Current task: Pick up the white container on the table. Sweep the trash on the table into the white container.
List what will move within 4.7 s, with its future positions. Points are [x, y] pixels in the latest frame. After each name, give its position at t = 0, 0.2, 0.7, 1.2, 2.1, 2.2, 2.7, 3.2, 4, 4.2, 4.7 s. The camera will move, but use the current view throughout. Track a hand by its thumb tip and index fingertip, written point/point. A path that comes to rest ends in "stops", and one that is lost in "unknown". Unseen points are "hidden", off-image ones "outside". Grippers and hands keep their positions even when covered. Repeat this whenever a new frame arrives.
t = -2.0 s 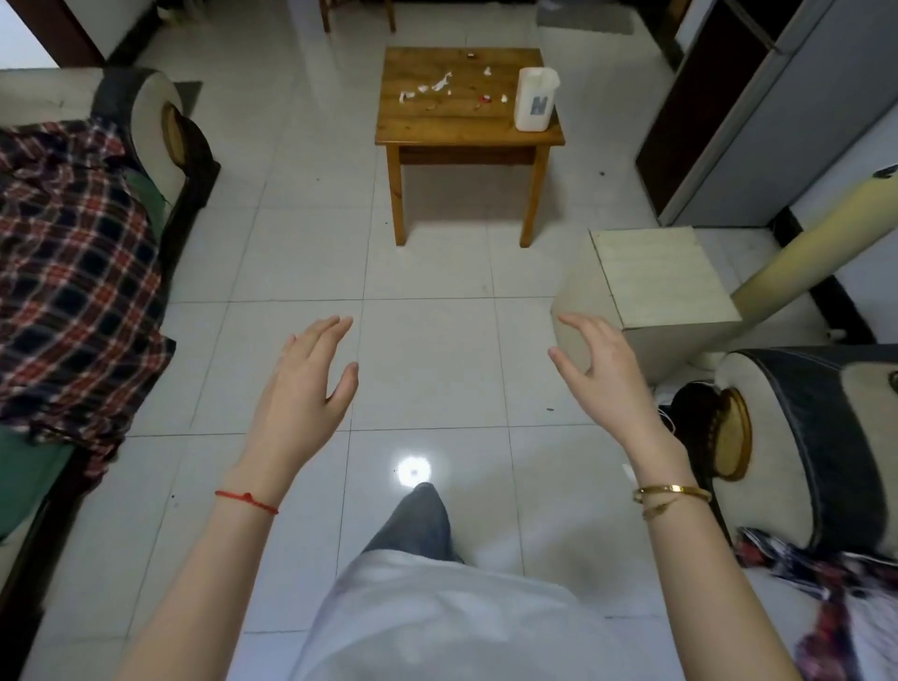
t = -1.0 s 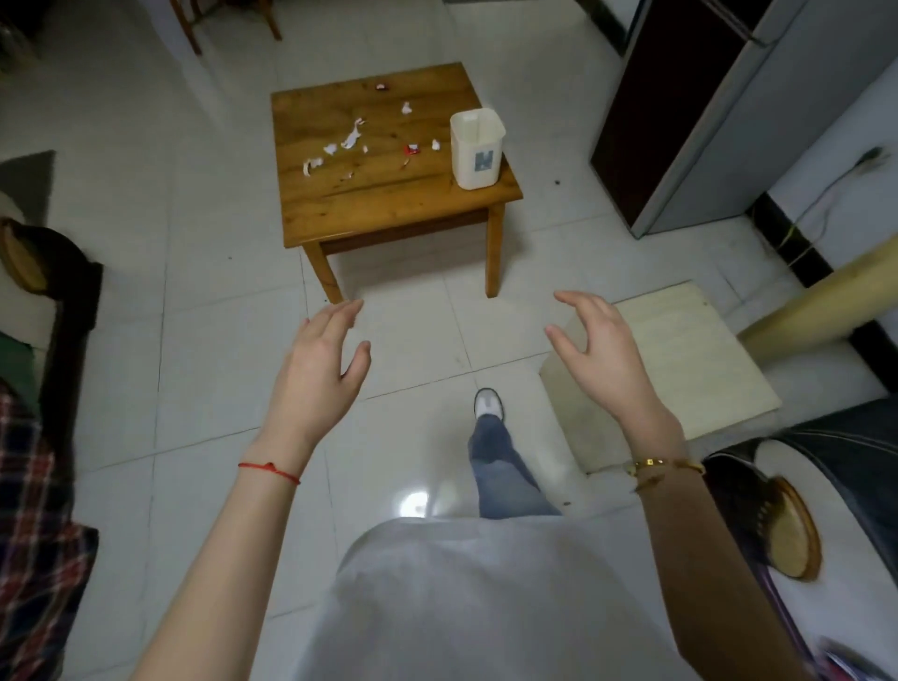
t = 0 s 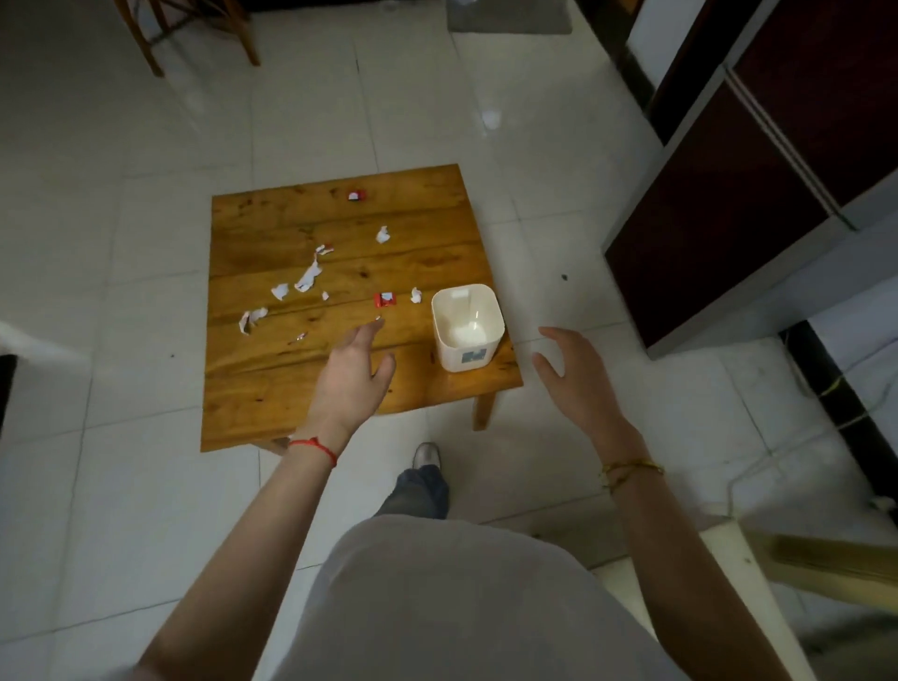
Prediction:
white plastic container: [467, 327] [467, 327] [466, 327] [448, 335] [326, 447] [327, 455] [376, 458] [398, 452] [395, 452] [393, 453] [372, 455]
red candy wrapper: [386, 298] [386, 298] [386, 298] [386, 298] [386, 298] [386, 298] [386, 298] [386, 298] [386, 298] [370, 301] [357, 421]
thin red and white wrapper strip: [377, 319] [377, 319] [377, 319] [377, 319] [377, 319] [377, 319] [377, 319] [377, 319] [377, 319] [377, 319] [357, 360]
left hand: [392, 349]/[381, 318] [410, 308]/[395, 289] [448, 325]/[441, 321] [419, 338]/[425, 339] [270, 467]/[274, 463] [273, 471]/[277, 463] [335, 461]/[339, 457] [364, 450]/[364, 445] [359, 452]/[358, 443] [357, 452]/[353, 445] [345, 447]/[345, 448]
right hand: [535, 353]/[544, 329] [525, 312]/[533, 296] [499, 312]/[504, 307] [503, 312]/[509, 305] [371, 377]/[379, 356] [363, 378]/[372, 357] [378, 340]/[383, 319] [395, 315]/[400, 294] [376, 332]/[371, 309] [371, 316]/[371, 296] [370, 431]/[357, 412]

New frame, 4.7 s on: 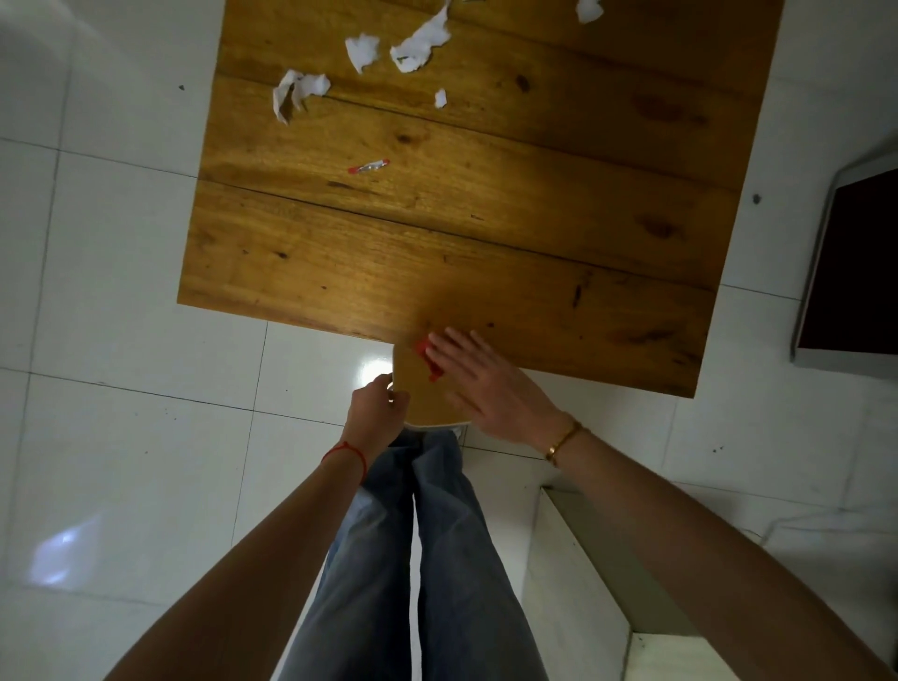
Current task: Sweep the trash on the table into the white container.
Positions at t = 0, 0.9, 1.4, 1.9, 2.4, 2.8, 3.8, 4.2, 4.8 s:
white plastic container: [427, 392] [320, 442] [33, 331] outside outside outside [163, 70] [176, 70] [174, 77]
red candy wrapper: [429, 358] [332, 431] [79, 320] outside outside outside [181, 79] [189, 86] [200, 97]
thin red and white wrapper strip: [461, 266] [338, 447] [127, 339] outside outside outside [166, 80] hidden hidden
curled white paper scrap: [299, 91] [299, 91] [299, 91] [299, 91] [299, 91] [299, 91] [295, 85] [171, 42] [206, 72]
thin red and white wrapper strip: [369, 166] [369, 166] [369, 166] [369, 166] [369, 166] [369, 166] [369, 166] [369, 166] [278, 61]
left hand: [399, 387]/[395, 379] [248, 478]/[254, 451] outside outside outside outside [145, 14]/[166, 34] [165, 25]/[185, 44] [166, 21]/[193, 40]
right hand: [446, 391]/[435, 347] [386, 412]/[390, 353] [149, 304]/[183, 237] outside outside/[32, 41] outside [238, 64]/[291, 68] [143, 57]/[196, 32] [202, 50]/[263, 51]

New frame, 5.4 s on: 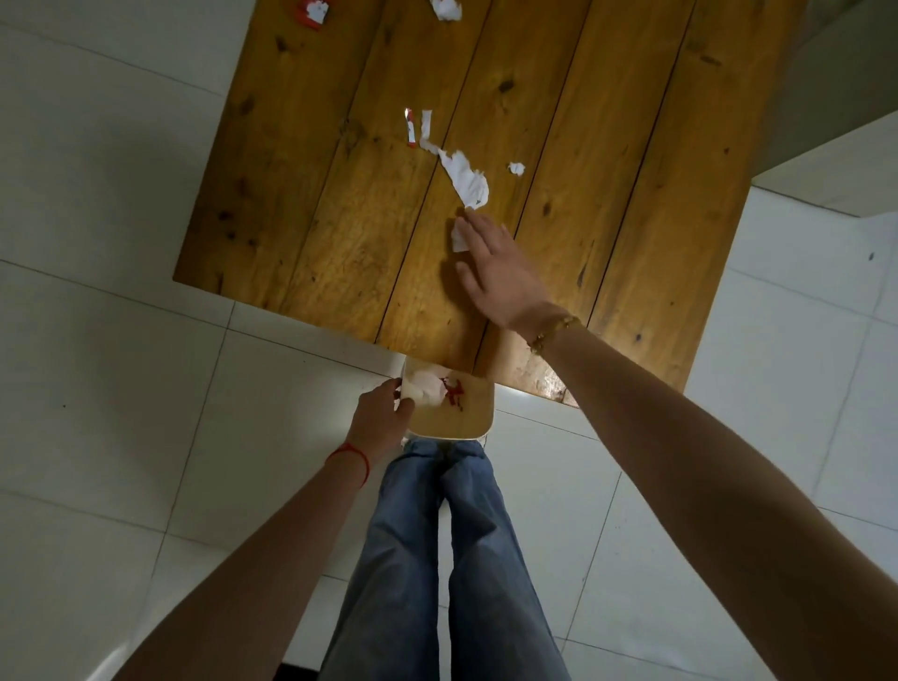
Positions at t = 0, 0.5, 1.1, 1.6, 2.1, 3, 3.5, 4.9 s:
white plastic container: [448, 402] [433, 400] [446, 399] [428, 411] [431, 440] [377, 440] [127, 372] outside
red candy wrapper: [452, 392] [451, 388] [449, 383] [446, 409] [442, 438] [390, 435] [134, 372] outside
long torn white paper: [464, 178] [464, 178] [459, 173] [418, 378] [404, 420] [347, 441] [122, 392] outside
left hand: [406, 397]/[408, 387] [405, 391]/[409, 390] [402, 392]/[405, 381] [397, 410]/[401, 401] [388, 462]/[387, 443] [316, 484]/[328, 466] [31, 415]/[66, 413] outside
right hand: [461, 263]/[464, 219] [459, 426]/[435, 390] [464, 199]/[478, 157] [444, 412]/[427, 370] [469, 435]/[451, 394] [439, 475]/[405, 429] [171, 354]/[160, 283] outside

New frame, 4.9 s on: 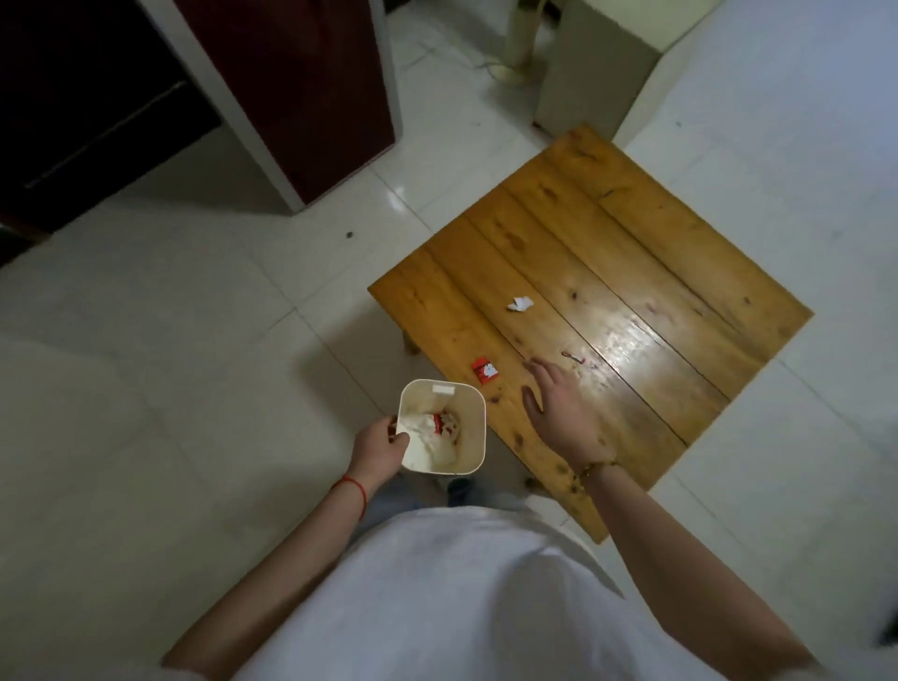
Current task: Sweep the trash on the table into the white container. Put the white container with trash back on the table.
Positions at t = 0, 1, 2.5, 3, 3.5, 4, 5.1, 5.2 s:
white plastic container: [441, 427] [430, 417] [444, 422] [441, 418] [437, 409] [426, 414] [472, 410] [483, 396]
red candy wrapper: [441, 423] [427, 414] [449, 415] [444, 411] [441, 401] hidden [473, 416] [484, 402]
red candy wrapper: [485, 371] [480, 370] [435, 439] [431, 435] [428, 426] [412, 437] [464, 436] [476, 424]
thin red and white wrapper strip: [572, 357] [572, 357] [488, 377] hidden hidden hidden hidden hidden
crumpled white paper piece: [521, 303] [521, 303] [521, 303] [521, 303] [499, 320] hidden hidden hidden
left hand: [401, 435]/[407, 426] [407, 404]/[410, 409] [424, 404]/[430, 407] [419, 402]/[424, 405] [413, 393]/[421, 392] [398, 404]/[406, 406] [437, 383]/[445, 363] [447, 367]/[455, 348]
right hand: [524, 387]/[526, 364] [475, 383]/[489, 365] [474, 396]/[487, 377] [481, 359]/[496, 338] [486, 339]/[499, 317] [420, 424]/[429, 404] [502, 446]/[511, 430] [515, 429]/[523, 412]

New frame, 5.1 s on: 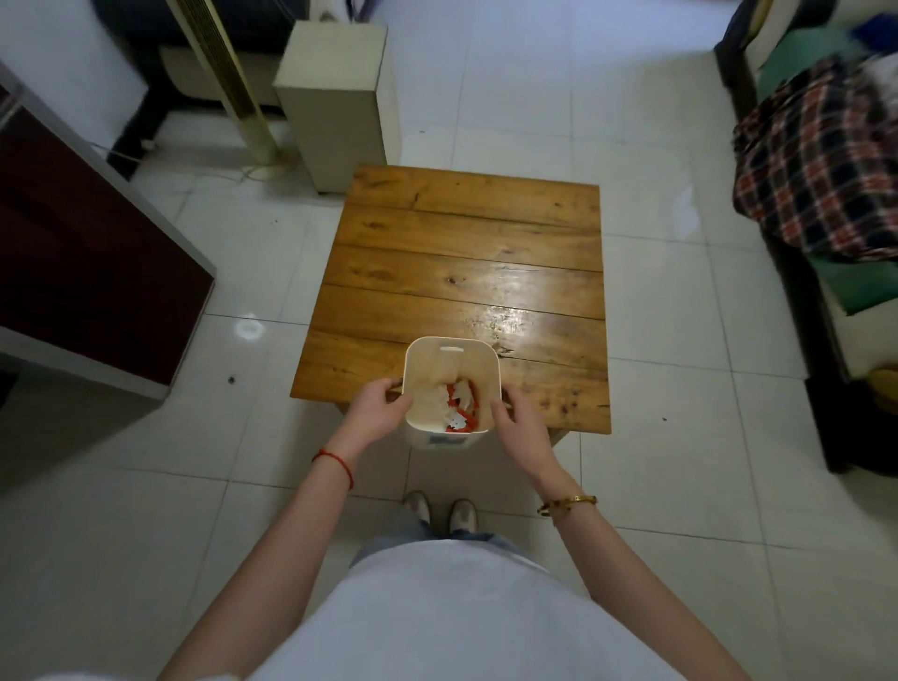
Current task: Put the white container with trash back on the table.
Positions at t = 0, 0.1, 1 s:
white plastic container: [450, 392] [450, 375] [408, 210]
red candy wrapper: [455, 395] [454, 378] [413, 209]
red candy wrapper: [460, 420] [461, 403] [414, 228]
left hand: [410, 393]/[403, 377] [409, 375]/[402, 361] [381, 211]/[378, 210]
right hand: [492, 396]/[488, 382] [490, 376]/[485, 363] [434, 212]/[436, 210]

